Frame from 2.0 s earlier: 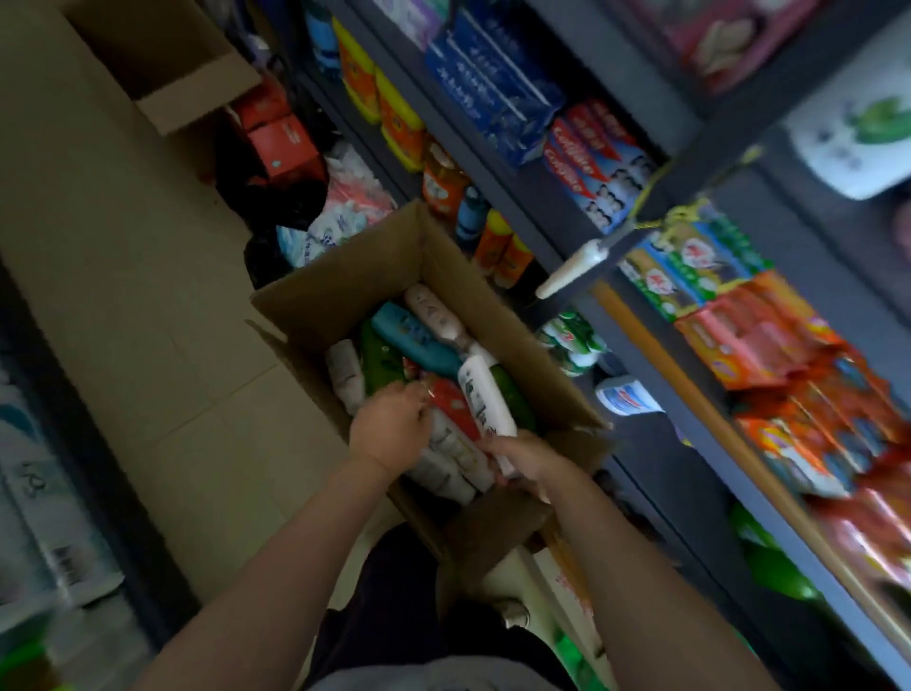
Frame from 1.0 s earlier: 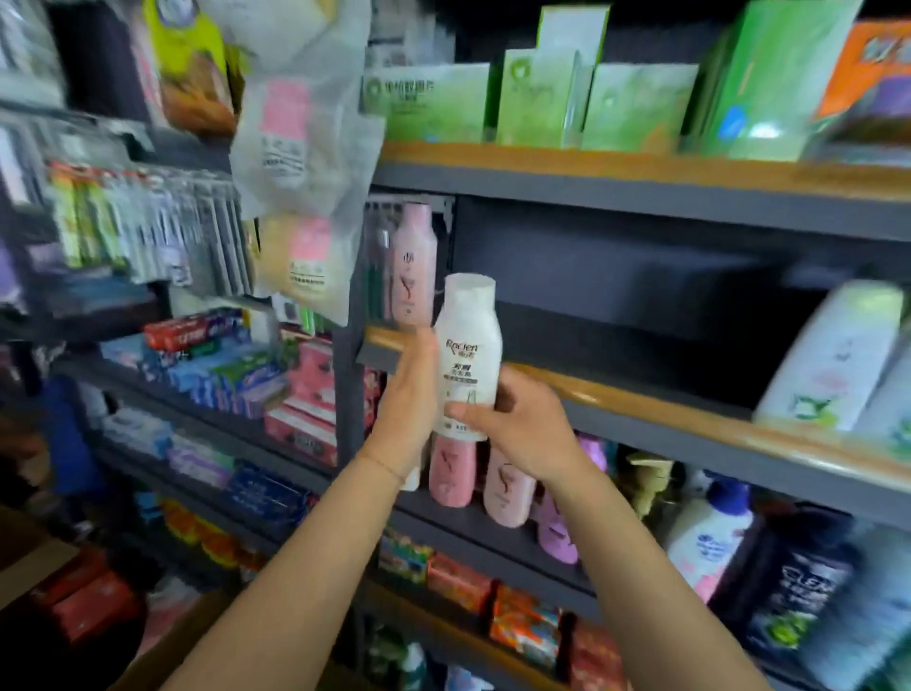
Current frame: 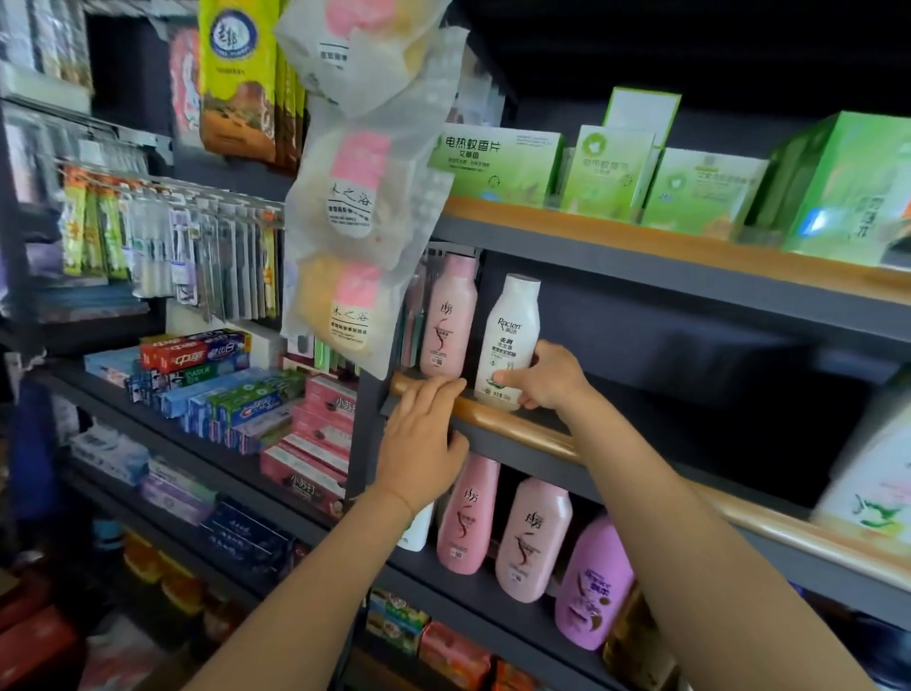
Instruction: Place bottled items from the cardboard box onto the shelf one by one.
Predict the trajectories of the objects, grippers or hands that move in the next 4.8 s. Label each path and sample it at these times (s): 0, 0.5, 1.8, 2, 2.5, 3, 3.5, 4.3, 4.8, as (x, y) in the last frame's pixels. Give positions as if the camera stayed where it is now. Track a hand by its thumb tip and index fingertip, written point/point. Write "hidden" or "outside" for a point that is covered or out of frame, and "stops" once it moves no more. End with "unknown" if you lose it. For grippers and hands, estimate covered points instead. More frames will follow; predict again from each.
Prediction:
white Pantene bottle with gold cap: hidden hidden outside outside outside (381, 511) (580, 356) (547, 344) hidden
left hand: (455, 431)/(461, 380) (458, 433)/(462, 383) outside outside outside (372, 518)/(378, 485) (505, 452)/(507, 384) (500, 451)/(511, 396) (255, 665)/(253, 679)
right hand: (492, 379)/(507, 361) (479, 374)/(498, 362) outside outside outside (353, 559)/(361, 519) (552, 389)/(570, 365) (526, 374)/(558, 359) (337, 601)/(342, 613)

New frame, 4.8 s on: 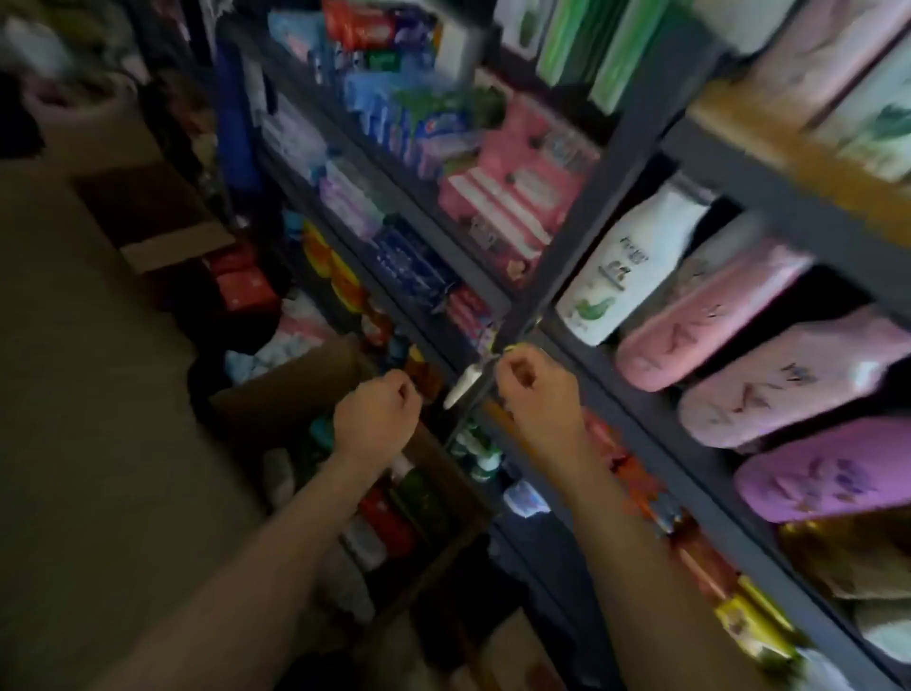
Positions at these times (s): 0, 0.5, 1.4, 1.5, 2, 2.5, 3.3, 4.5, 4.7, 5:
white Rocien bottle with coconut label: (333, 584) (333, 584) (340, 458) (363, 422) (513, 419) (290, 513) (282, 554) (579, 269) (682, 229) (662, 225)
cream-white bottle with gold swirl: (315, 504) (315, 504) (315, 504) (315, 504) (315, 504) (315, 504) (337, 529) (746, 236) outside outside
left hand: (412, 385)/(408, 393) (248, 570)/(247, 559) (317, 424)/(352, 436) (364, 399)/(383, 401) (494, 352)/(539, 399) (307, 486)/(304, 498) (284, 506)/(294, 532) (635, 199)/(643, 209) (776, 146)/(748, 169) (746, 148)/(720, 172)
right hand: (502, 366)/(503, 377) (338, 556)/(341, 557) (343, 462)/(327, 431) (389, 441)/(358, 416) (512, 414)/(502, 423) (364, 488)/(357, 500) (321, 538)/(335, 535) (732, 206)/(720, 262) outside outside

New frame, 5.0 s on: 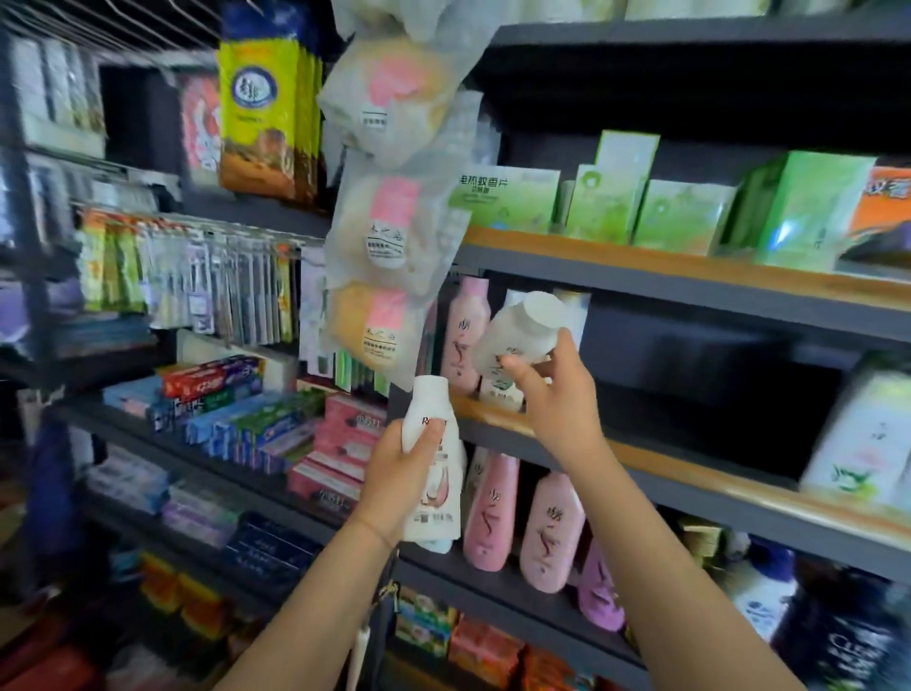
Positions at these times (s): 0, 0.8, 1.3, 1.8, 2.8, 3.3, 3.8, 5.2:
white Rocien bottle with coconut label: (430, 459) (437, 461) (473, 415) (522, 332) (504, 348) hidden hidden hidden
cream-white bottle with gold swirl: (512, 338) (457, 333) stops
left hand: (437, 422)/(435, 432) (446, 437)/(446, 428) (479, 393)/(475, 375) (471, 425)/(475, 379) (472, 429)/(474, 380) outside outside outside
right hand: (506, 354)/(520, 337) (448, 338)/(466, 344) (462, 423)/(468, 399) (517, 343)/(533, 324) (507, 362)/(535, 330) (340, 658)/(342, 674) outside outside

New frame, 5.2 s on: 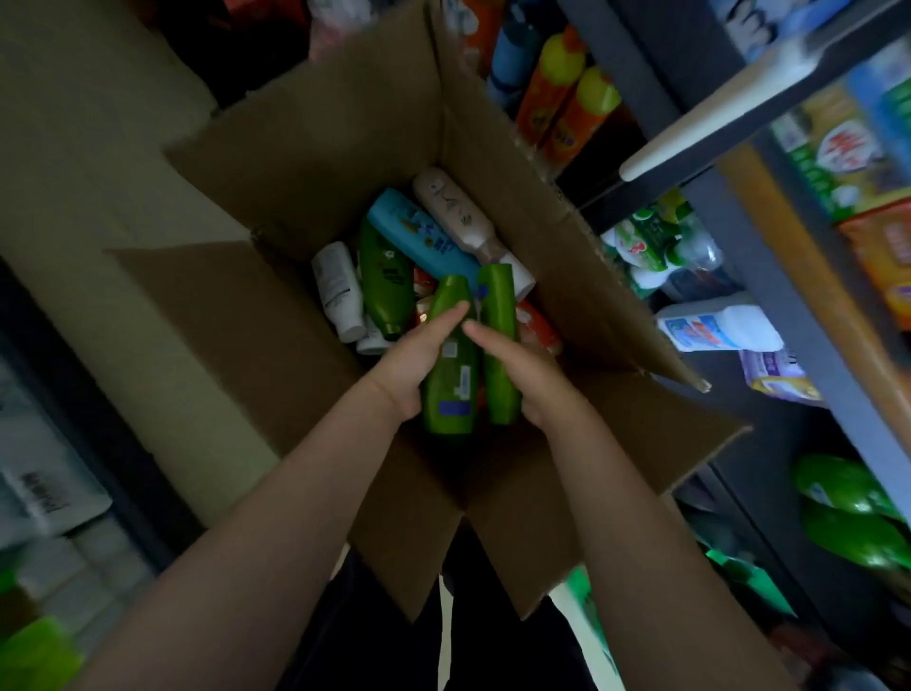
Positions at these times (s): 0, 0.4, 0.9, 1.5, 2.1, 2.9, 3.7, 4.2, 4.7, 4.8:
green shampoo bottle: (498, 342) (878, 426) hidden hidden hidden hidden hidden hidden hidden hidden
green shampoo bottle: (451, 356) (604, 357) hidden hidden hidden hidden hidden hidden hidden hidden
left hand: (468, 303)/(480, 314) (645, 244)/(646, 255) unknown
right hand: (462, 323)/(465, 313) (729, 331)/(678, 308) unknown

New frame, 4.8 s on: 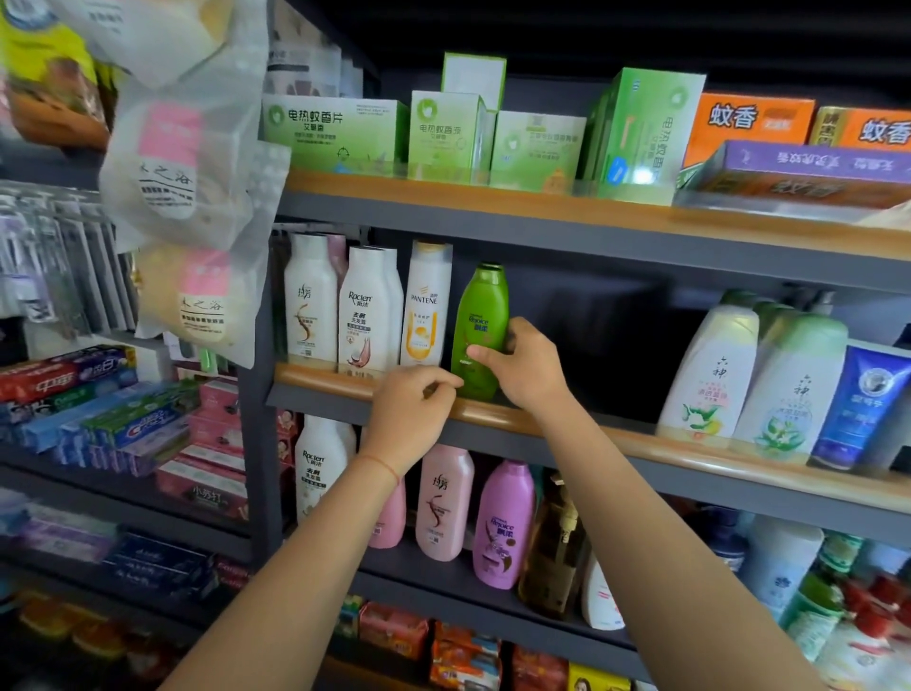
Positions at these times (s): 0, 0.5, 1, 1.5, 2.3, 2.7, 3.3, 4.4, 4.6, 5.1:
red bottle with gold cap: hidden hidden outside outside outside outside (480, 436) (538, 327) (537, 326) (539, 319)
bright pink Rejoice bottle: hidden hidden outside outside outside outside (379, 480) (447, 422) (445, 423) (417, 488)
left hand: (444, 384)/(466, 381) (342, 437)/(353, 451) outside outside outside outside (393, 457)/(389, 452) (474, 387)/(462, 380) (474, 387)/(461, 377) (419, 439)/(422, 434)
right hand: (467, 348)/(492, 339) (407, 399)/(412, 406) outside outside outside outside (456, 464)/(466, 428) (530, 324)/(548, 301) (523, 328)/(548, 311) (409, 501)/(419, 471)

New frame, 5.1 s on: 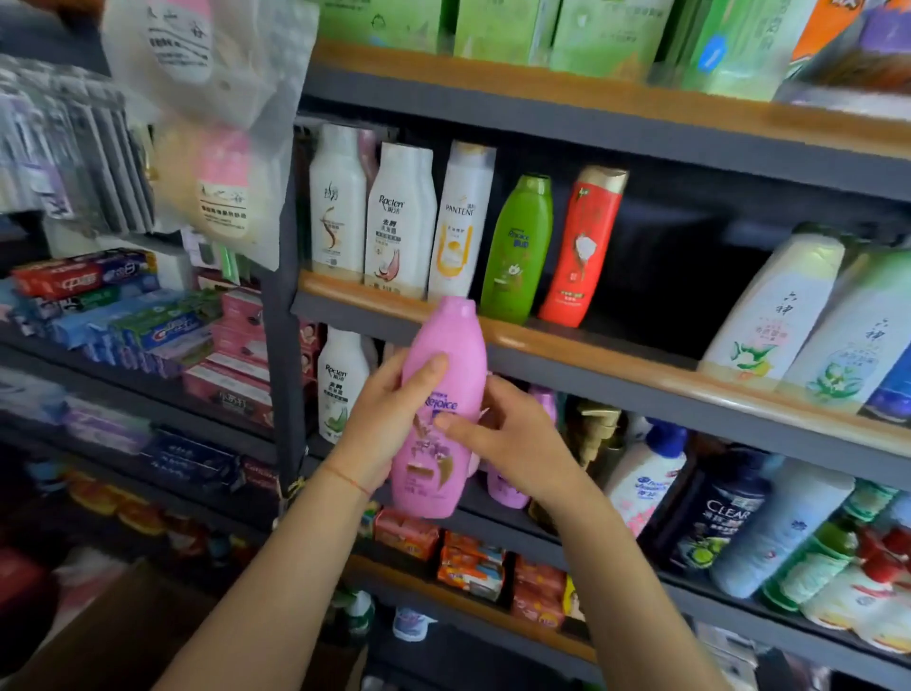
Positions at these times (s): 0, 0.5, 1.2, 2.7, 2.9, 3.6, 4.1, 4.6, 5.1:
bright pink Rejoice bottle: (438, 409) (491, 445) (506, 466) (522, 443) (520, 446) hidden hidden hidden hidden
left hand: (448, 357)/(450, 354) (438, 471)/(459, 460) (495, 513)/(491, 470) (517, 489)/(501, 469) (492, 488)/(488, 464) outside outside outside outside
right hand: (434, 418)/(444, 392) (480, 474)/(500, 434) (497, 484)/(521, 461) (506, 529)/(513, 488) (509, 534)/(512, 501) outside outside outside outside

